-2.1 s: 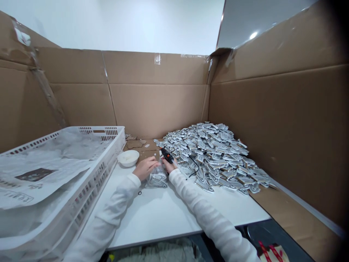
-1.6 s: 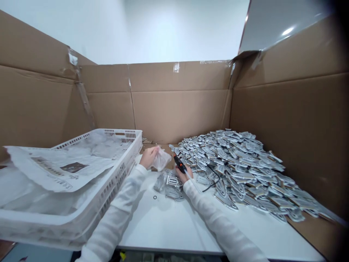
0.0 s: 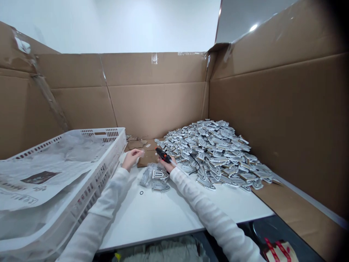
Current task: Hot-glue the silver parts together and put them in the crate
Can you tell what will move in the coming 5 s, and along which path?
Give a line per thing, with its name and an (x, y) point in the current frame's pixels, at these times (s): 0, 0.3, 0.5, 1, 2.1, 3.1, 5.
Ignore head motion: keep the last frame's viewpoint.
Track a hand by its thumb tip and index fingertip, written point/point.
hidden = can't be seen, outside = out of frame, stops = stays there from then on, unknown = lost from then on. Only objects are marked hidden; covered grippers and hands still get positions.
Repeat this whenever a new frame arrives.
black and orange hot glue gun: (164, 156) (163, 155) (168, 152) hidden (162, 156) (158, 163) (169, 153)
silver pointed ornament: hidden hidden (158, 166) (162, 164) (154, 162) (144, 159) (147, 158)
left hand: (143, 152)/(142, 154) (158, 160)/(156, 163) (161, 171)/(159, 164) (161, 167)/(163, 164) (154, 159)/(157, 159) (146, 158)/(146, 158) (148, 157)/(146, 159)

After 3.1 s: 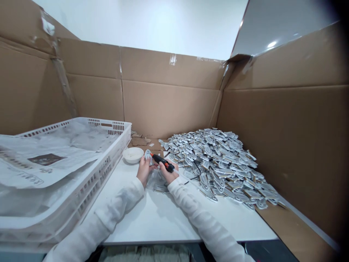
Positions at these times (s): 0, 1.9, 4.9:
black and orange hot glue gun: (163, 163) (175, 155) (165, 159)
left hand: (151, 156)/(151, 156) (153, 156)/(151, 157) (148, 143)/(143, 144)
right hand: (160, 162)/(163, 168) (174, 153)/(169, 162) (163, 164)/(164, 163)

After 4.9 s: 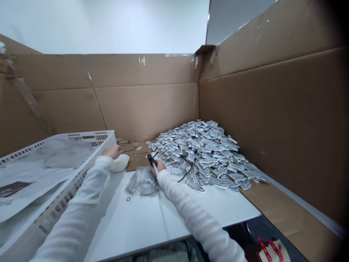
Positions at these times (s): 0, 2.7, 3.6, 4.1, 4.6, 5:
black and orange hot glue gun: (152, 162) (163, 153) (153, 159) (150, 163) stops
silver pointed ornament: hidden hidden (144, 167) (135, 159) stops
right hand: (151, 167)/(152, 166) (156, 155)/(158, 163) (149, 161)/(152, 163) (145, 165)/(149, 169) stops

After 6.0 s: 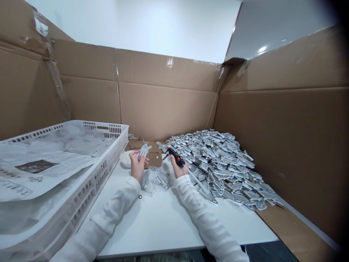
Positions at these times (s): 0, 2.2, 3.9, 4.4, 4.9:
black and orange hot glue gun: (176, 157) (166, 165) hidden (163, 162) (171, 158)
silver pointed ornament: (143, 152) (150, 161) (241, 146) hidden hidden
left hand: (145, 154)/(140, 153) (153, 161)/(152, 156) (243, 150)/(245, 149) unknown
right hand: (171, 156)/(172, 163) (162, 163)/(166, 172) unknown

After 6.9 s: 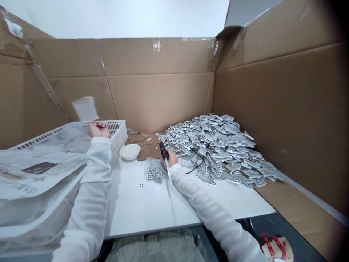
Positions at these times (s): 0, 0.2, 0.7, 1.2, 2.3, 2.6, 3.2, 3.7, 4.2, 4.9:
black and orange hot glue gun: (164, 151) (163, 152) (161, 152) (161, 153) (168, 147) (170, 146) (162, 150) (161, 150) (160, 154) (160, 155)
silver pointed ornament: hidden hidden hidden hidden (155, 177) (156, 160) (154, 158) (154, 158) (147, 150) (146, 149)
left hand: (92, 120)/(96, 118) (95, 127)/(100, 124) (129, 150)/(129, 152) (130, 149)/(130, 150) (155, 182)/(157, 171) (156, 159)/(154, 160) (154, 153)/(154, 155) (155, 155)/(155, 155) (149, 151)/(149, 148) (149, 151)/(147, 146)
right hand: (161, 155)/(163, 154) (161, 156)/(162, 155) (160, 158)/(161, 156) (159, 158)/(160, 155) (162, 148)/(165, 152) (163, 147)/(166, 151) (158, 154)/(161, 155) (157, 154)/(161, 155) (157, 154)/(160, 159) (156, 155)/(159, 160)

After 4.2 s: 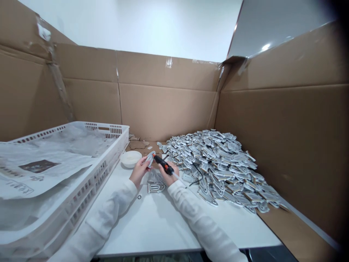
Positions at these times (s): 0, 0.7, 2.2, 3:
silver pointed ornament: (150, 159) (150, 158) (146, 164) (149, 167)

